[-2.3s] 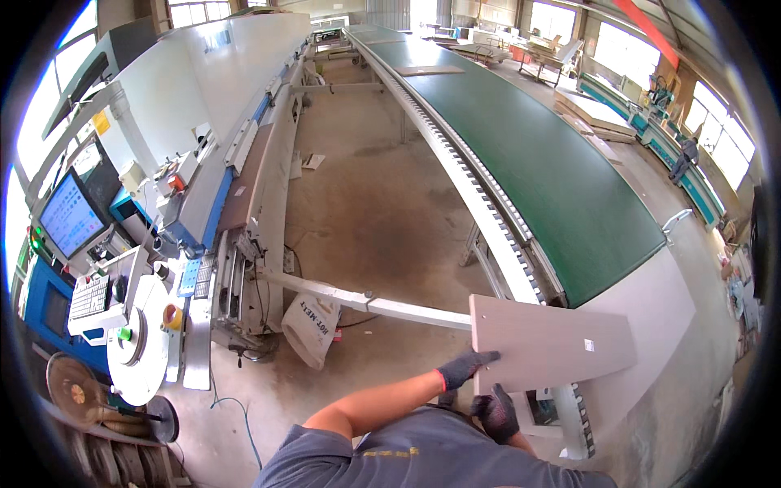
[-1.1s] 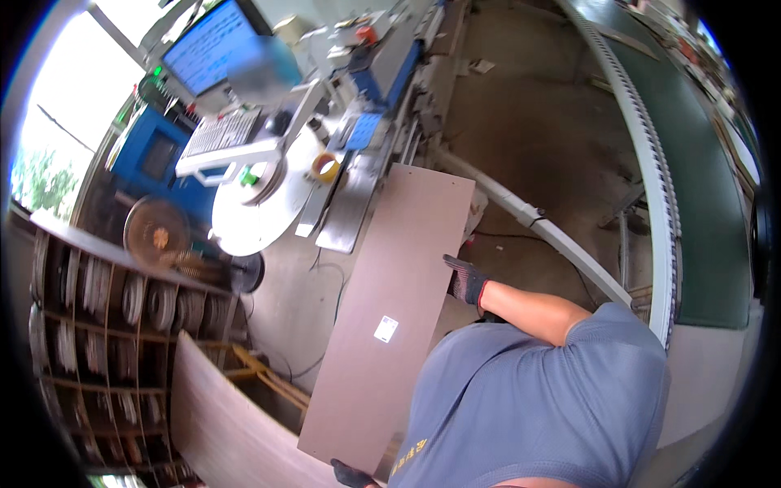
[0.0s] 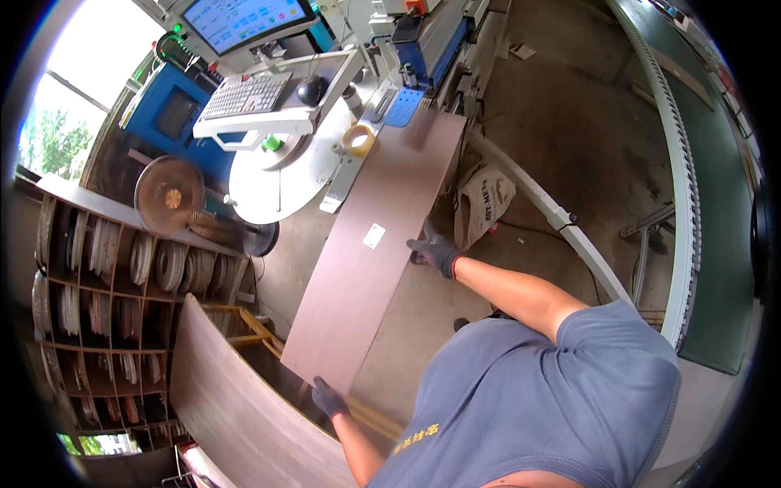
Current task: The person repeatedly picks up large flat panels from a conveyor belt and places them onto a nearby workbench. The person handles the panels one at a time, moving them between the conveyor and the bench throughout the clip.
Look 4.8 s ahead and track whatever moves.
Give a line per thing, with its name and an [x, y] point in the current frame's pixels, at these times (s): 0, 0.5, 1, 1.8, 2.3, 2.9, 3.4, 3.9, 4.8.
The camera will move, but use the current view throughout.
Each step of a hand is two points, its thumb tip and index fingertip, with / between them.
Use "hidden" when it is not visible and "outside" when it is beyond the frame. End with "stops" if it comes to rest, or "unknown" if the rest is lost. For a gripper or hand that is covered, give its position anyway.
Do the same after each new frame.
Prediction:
narrow brown panel with white label: [372, 244] [373, 236] [380, 219] [394, 175] [419, 141] [442, 109] [471, 57] [471, 57] hidden
left hand: [316, 381]/[325, 381] [343, 383]/[313, 384] [358, 373]/[321, 371] [394, 303]/[346, 289] [417, 246]/[372, 235] [428, 209]/[393, 189] [461, 363]/[454, 360] [498, 331]/[497, 329] [514, 347]/[513, 347]
right hand: [405, 245]/[413, 225] [407, 249]/[412, 229] [413, 232]/[411, 223] [519, 259]/[520, 256] [550, 321]/[552, 319] [568, 325]/[564, 318] [679, 308]/[681, 304] [672, 347]/[668, 347] [679, 344]/[672, 349]

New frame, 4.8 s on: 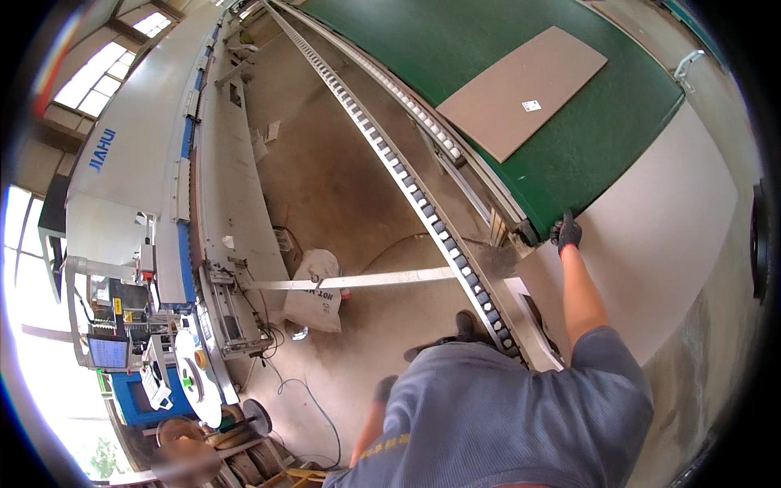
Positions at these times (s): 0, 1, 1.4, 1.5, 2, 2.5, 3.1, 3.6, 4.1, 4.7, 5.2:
wide brown panel with white label: [525, 91] [594, 154] [584, 237] [563, 279] [444, 440] [450, 453] [481, 441] [470, 448] stops
left hand: [397, 379]/[400, 378] [398, 353]/[399, 348] [426, 290]/[429, 264] [442, 294]/[445, 251] [408, 408]/[432, 397] [395, 408]/[416, 408] [406, 382]/[421, 379] [410, 410]/[422, 416] [407, 414]/[422, 414] [416, 399]/[424, 399] [401, 395]/[414, 390]
right hand: [567, 207]/[562, 224] [579, 222]/[577, 220] [586, 322]/[582, 314] [563, 367]/[574, 357] outside outside outside outside outside outside outside

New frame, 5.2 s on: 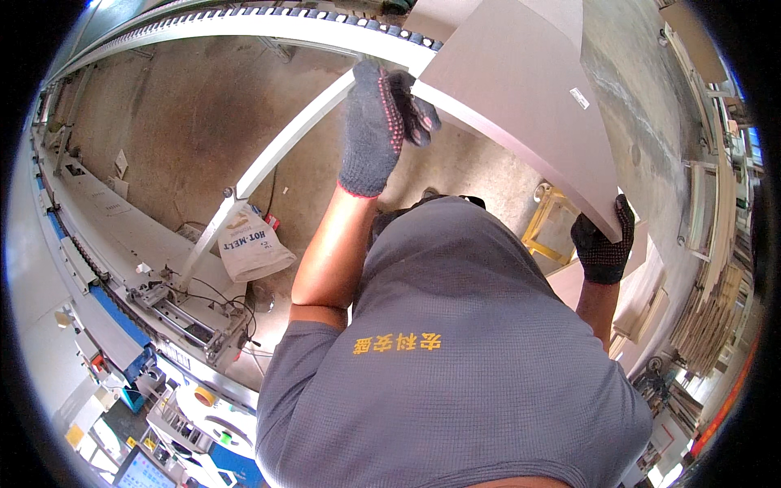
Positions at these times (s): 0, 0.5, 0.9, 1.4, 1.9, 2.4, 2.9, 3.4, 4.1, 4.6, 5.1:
wide brown panel with white label: [525, 100] [525, 99] [526, 104] [517, 111] [493, 89] [321, 205] [308, 419] [314, 403] [227, 390] [191, 389] [174, 379]
left hand: [402, 79]/[410, 78] [422, 81]/[439, 110] [424, 105]/[429, 93] [465, 133]/[462, 129] [442, 102]/[454, 105] [253, 357]/[240, 336] [422, 433]/[417, 422] [461, 406]/[458, 392] [368, 388]/[368, 376] [329, 360]/[333, 351] [272, 339]/[269, 332]
right hand: [601, 211]/[604, 200] [611, 204]/[597, 200] [599, 214]/[594, 212] [557, 236]/[541, 230] [546, 234]/[558, 223] [560, 62]/[562, 46] [203, 261]/[206, 256] [208, 302]/[217, 312] [208, 314]/[214, 311] [215, 268]/[224, 266] [422, 175]/[416, 167]

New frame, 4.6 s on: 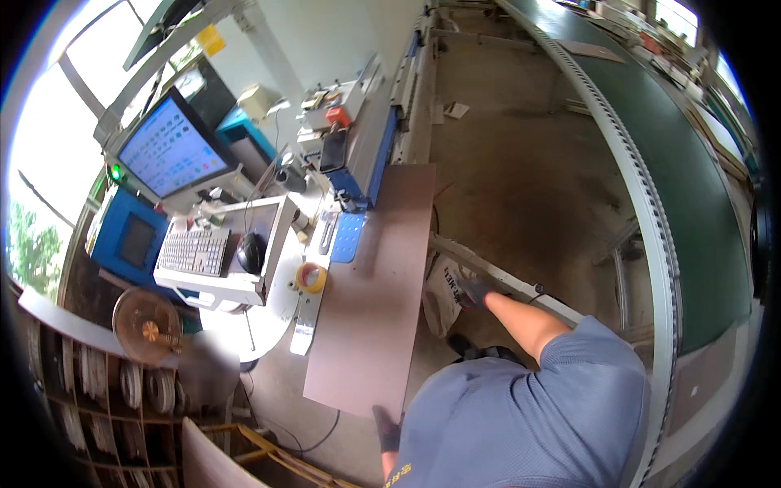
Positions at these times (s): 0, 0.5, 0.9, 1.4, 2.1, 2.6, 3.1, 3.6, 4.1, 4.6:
wide brown panel with white label: [376, 287] [406, 275] [500, 284] [659, 206] [659, 206] [659, 206] [659, 206] hidden hidden hidden
wide brown panel with white label: [705, 376] [705, 376] [705, 376] hidden [709, 419] hidden hidden [711, 344] [391, 298] outside
left hand: [381, 407]/[382, 404] [392, 346]/[392, 339] [383, 309]/[398, 307] [477, 384]/[486, 396] [580, 373]/[582, 385] [660, 407]/[655, 408] [679, 385]/[678, 371] [527, 374]/[534, 352] [407, 402]/[379, 393] outside
right hand: [464, 281]/[463, 288] [564, 428]/[566, 420] [610, 393]/[614, 389] [663, 420]/[672, 424] [626, 463]/[619, 467] [665, 449]/[660, 444] [684, 423]/[683, 404] [717, 367]/[709, 347] [590, 311]/[582, 309] [327, 444]/[338, 425]

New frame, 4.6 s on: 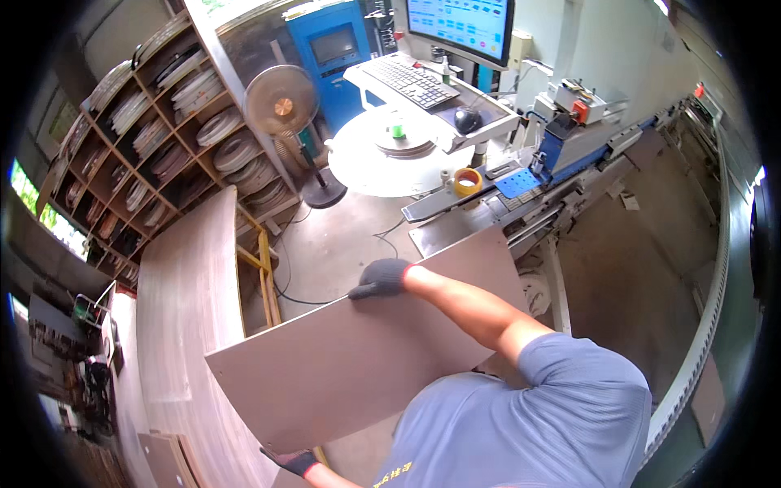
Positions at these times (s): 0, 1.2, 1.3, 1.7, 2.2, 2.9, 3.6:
wide brown panel with white label: [372, 348] [461, 265] [463, 264] [479, 256] [521, 236] [571, 235] [571, 235]
wide brown panel with white label: [708, 400] [708, 400] [708, 400] [708, 400] [708, 400] [708, 400] outside
left hand: [286, 420]/[268, 416] [339, 366]/[347, 367] [342, 366]/[350, 368] [386, 338]/[391, 349] [444, 306]/[443, 318] [478, 360]/[477, 364] outside
right hand: [353, 295]/[370, 292] [510, 272]/[502, 274] [511, 270]/[504, 272] [537, 257]/[527, 258] [516, 366]/[505, 364] outside outside

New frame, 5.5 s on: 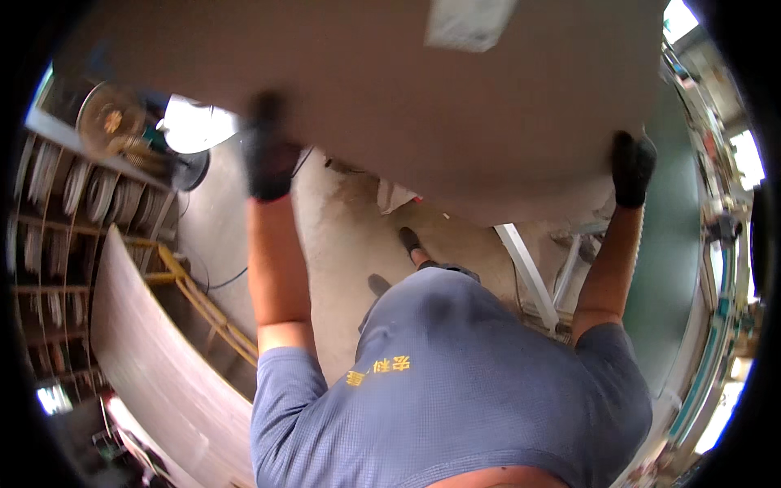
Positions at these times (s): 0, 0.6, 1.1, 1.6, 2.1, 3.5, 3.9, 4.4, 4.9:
wide brown panel with white label: [427, 91] [303, 273] [305, 265] [318, 176] [339, 151] [347, 139] [354, 127] [365, 114] [386, 93]
left hand: [298, 111]/[286, 90] [321, 408]/[308, 419] [337, 399]/[321, 410] [261, 351]/[262, 337] [272, 328]/[275, 303] [275, 330]/[289, 333] [298, 297]/[305, 295] [346, 243]/[335, 229] [352, 171]/[364, 178]
right hand: [614, 134]/[613, 134] [262, 249]/[274, 225] [278, 230]/[265, 215] [381, 170]/[386, 171] [399, 135]/[400, 143] [395, 145]/[396, 153] [416, 115]/[417, 124] [376, 165]/[376, 179] [438, 211]/[431, 220]

